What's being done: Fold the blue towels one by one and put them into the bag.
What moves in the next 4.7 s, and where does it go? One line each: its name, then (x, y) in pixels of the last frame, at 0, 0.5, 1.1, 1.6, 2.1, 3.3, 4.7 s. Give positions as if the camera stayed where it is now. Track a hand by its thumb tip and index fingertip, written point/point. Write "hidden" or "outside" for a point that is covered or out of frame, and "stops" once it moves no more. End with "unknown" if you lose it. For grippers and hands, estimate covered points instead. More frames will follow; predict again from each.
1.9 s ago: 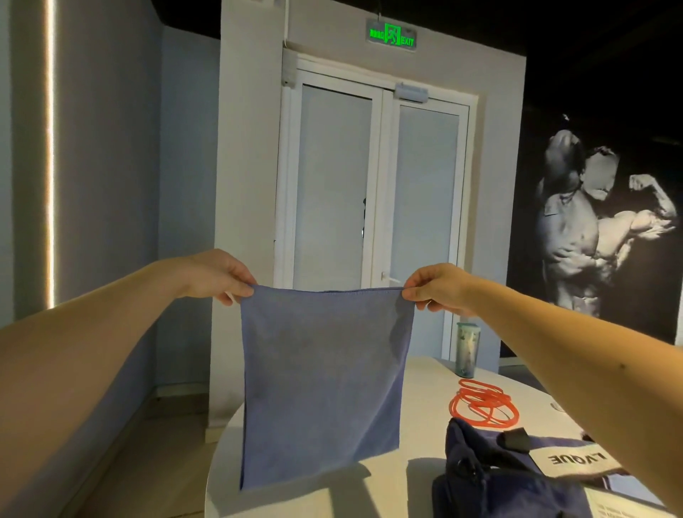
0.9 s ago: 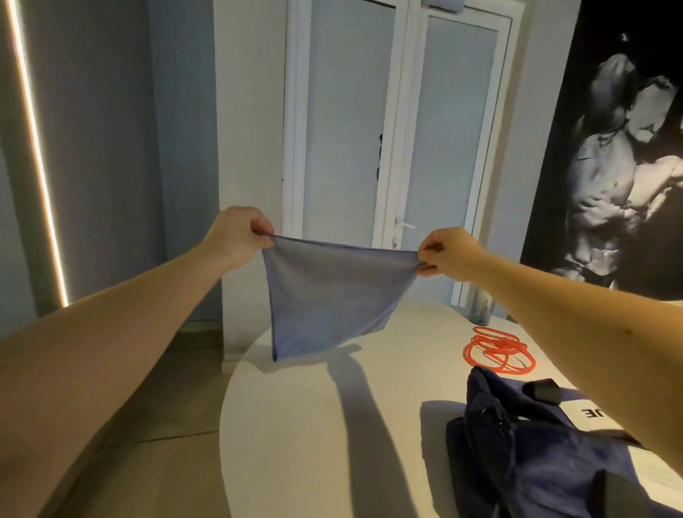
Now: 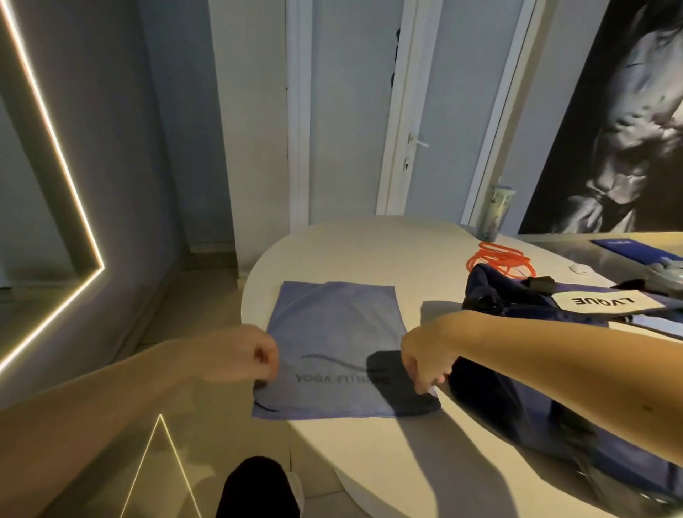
blue towel: (339, 347) (343, 360) (340, 356) (335, 339) (343, 343) (337, 318) (332, 311)
left hand: (272, 371)/(269, 377) (295, 277)/(287, 286) (312, 293)/(306, 285) (317, 370)/(312, 371) (265, 436)/(276, 400) (279, 275)/(281, 275) (385, 342)/(386, 332)
right hand: (418, 385)/(430, 384) (391, 286)/(396, 279) (354, 286)/(364, 275) (385, 354)/(381, 353) (430, 410)/(415, 387) (406, 284)/(400, 283) (396, 297)/(395, 298)

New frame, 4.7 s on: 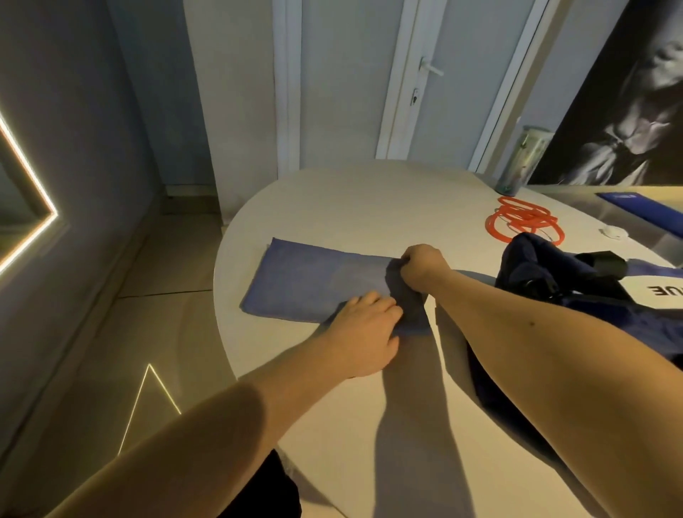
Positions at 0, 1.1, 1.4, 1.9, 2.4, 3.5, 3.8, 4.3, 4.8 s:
blue towel: (329, 284) (361, 413) (372, 416) (354, 356) (335, 328) (350, 363) (351, 377) (361, 370) (649, 304)
left hand: (397, 330)/(397, 314) (326, 510)/(344, 479) (350, 501)/(344, 468) (309, 323)/(306, 323) (295, 298)/(291, 298) (329, 343)/(305, 340) (342, 347)/(303, 343) (355, 345)/(332, 340) outside/(670, 230)
right hand: (408, 266)/(406, 267) (446, 459)/(435, 423) (475, 509)/(430, 427) (408, 314)/(409, 328) (369, 280)/(374, 276) (390, 325)/(410, 303) (391, 355)/(421, 341) (394, 355)/(415, 318) outside

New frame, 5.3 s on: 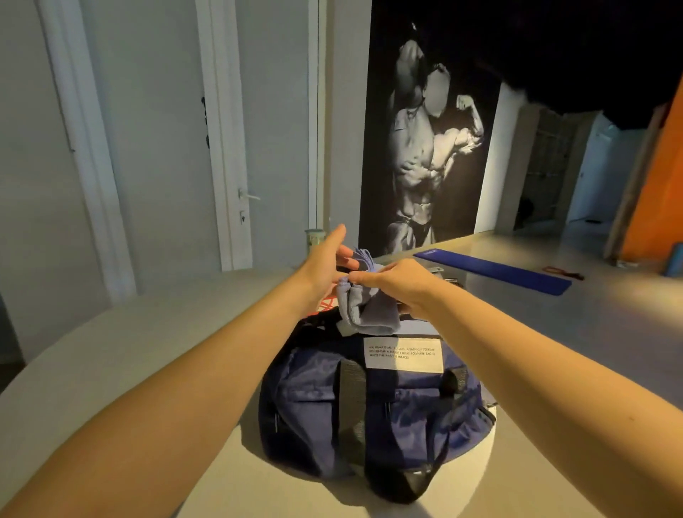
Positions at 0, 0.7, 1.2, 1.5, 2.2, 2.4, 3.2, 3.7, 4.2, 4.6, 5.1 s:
blue towel: (367, 303) (346, 290) (342, 308) (345, 306) (326, 305) (324, 301) (348, 317) stops
navy duffel bag: (376, 406) (362, 400) (366, 404) (365, 401) (367, 383) (363, 384) (370, 394) (368, 384) (372, 390) (372, 381) (355, 380)
left hand: (344, 230)/(357, 260) (343, 332)/(346, 337) (335, 328)/(328, 321) (320, 305)/(312, 308) (314, 260)/(313, 261) (307, 265)/(308, 265) (339, 337)/(320, 347) (335, 308)/(330, 314) (311, 317)/(286, 291) (300, 322)/(293, 334) (287, 309)/(276, 293)
right hand: (347, 278)/(364, 291) (358, 302)/(366, 301) (366, 326)/(371, 322) (370, 328)/(372, 324) (353, 331)/(354, 330) (336, 318)/(350, 321) (353, 352)/(360, 348) (358, 324)/(364, 315) (441, 307)/(460, 303) (436, 307)/(444, 324) (422, 316)/(436, 338)

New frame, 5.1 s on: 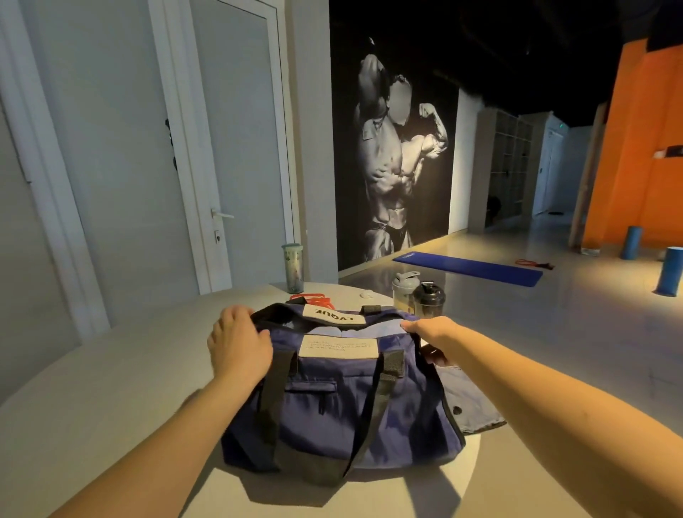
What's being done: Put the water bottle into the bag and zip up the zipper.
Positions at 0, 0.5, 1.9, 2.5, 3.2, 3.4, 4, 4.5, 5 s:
navy duffel bag: (341, 393) (329, 398) (291, 383) (234, 384) (231, 374) (231, 374) (231, 374) (239, 367) (238, 360)
black shaker bottle: (429, 301) (429, 301) (429, 301) (429, 301) (430, 306) (429, 309) (417, 355) (329, 398) (314, 402)
left hand: (266, 330)/(254, 314) (417, 378)/(396, 371) (346, 398)/(269, 343) (319, 348)/(310, 313) (422, 303)/(417, 306) (420, 304)/(420, 310) (410, 358)/(398, 352) (272, 440)/(261, 425) (271, 405)/(265, 410)
right hand: (401, 323)/(417, 342) (419, 355)/(419, 359) (346, 334)/(342, 338) (333, 330)/(332, 338) (421, 314)/(441, 301) (418, 315)/(435, 303) (405, 367)/(423, 344) (312, 435)/(349, 365) (302, 428)/(335, 359)

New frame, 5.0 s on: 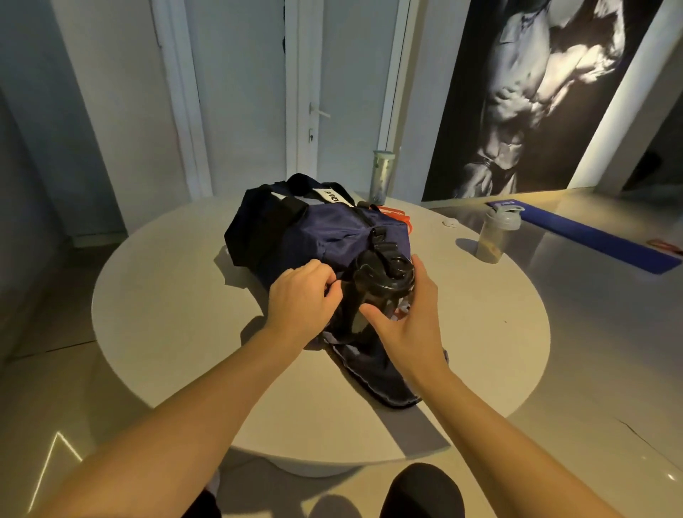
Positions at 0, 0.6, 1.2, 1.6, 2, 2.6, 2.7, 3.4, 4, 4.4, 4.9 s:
navy duffel bag: (312, 248) (310, 242) (315, 247) (310, 246) (317, 248) (309, 248) (309, 248) (312, 242) (313, 246) (304, 258) (235, 237)
black shaker bottle: (378, 288) (345, 284) (346, 280) (348, 273) (325, 271) (302, 288) (299, 293) (290, 286) (294, 294) stops
left hand: (337, 280)/(331, 283) (322, 254)/(317, 260) (346, 292)/(323, 268) (369, 298)/(320, 254) (338, 286)/(304, 245) (279, 276)/(288, 254) (284, 258)/(293, 248) (306, 237)/(298, 240) (302, 248)/(298, 248) (355, 227)/(354, 230) (469, 245)/(462, 240)
right hand: (361, 306)/(409, 256) (332, 311)/(355, 258) (338, 303)/(354, 266) (386, 260)/(387, 260) (386, 260)/(390, 254) (314, 281)/(328, 254) (312, 285)/(325, 260) (298, 288)/(310, 252) (301, 290)/(311, 260) (384, 278)/(378, 266) (499, 247)/(514, 242)

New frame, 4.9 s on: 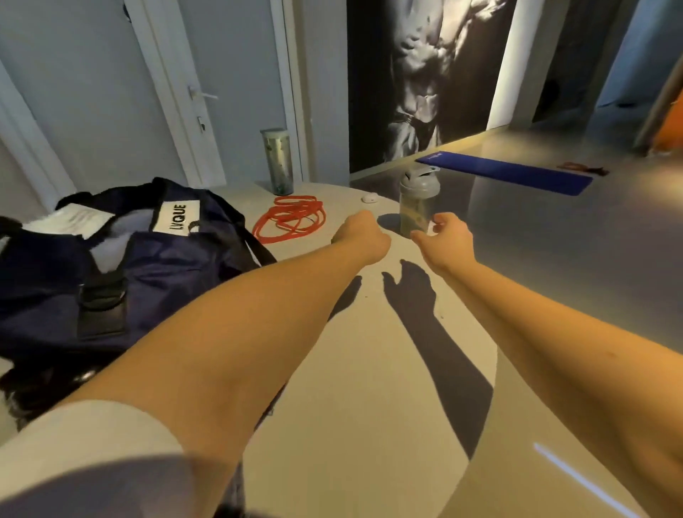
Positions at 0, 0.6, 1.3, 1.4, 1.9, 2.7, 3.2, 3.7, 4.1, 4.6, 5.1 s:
navy duffel bag: (117, 272) (117, 272) (117, 272) (117, 272) (49, 340) (71, 327) (129, 310) (134, 296) (129, 295) (119, 297) (116, 300)
shaker bottle with gray lid: (417, 203) (417, 205) (323, 318) (279, 358) (147, 424) (169, 369) (167, 383) (161, 384) (157, 391) (165, 391) (173, 374)
left hand: (381, 234)/(373, 228) (401, 191)/(399, 204) (299, 327)/(314, 323) (246, 368)/(276, 350) (123, 338)/(141, 310) (152, 297)/(160, 288) (204, 362)/(178, 272) (198, 356)/(165, 263) (189, 379)/(165, 268) (200, 361)/(194, 321) (191, 332)/(191, 291)
right hand: (416, 230)/(433, 217) (403, 210)/(433, 189) (300, 327)/(367, 243) (264, 361)/(335, 259) (149, 450)/(217, 342) (143, 382)/(218, 316) (248, 331)/(256, 323) (224, 325)/(232, 317) (217, 317)/(231, 322) (222, 305)/(243, 318) (223, 295)/(245, 305)

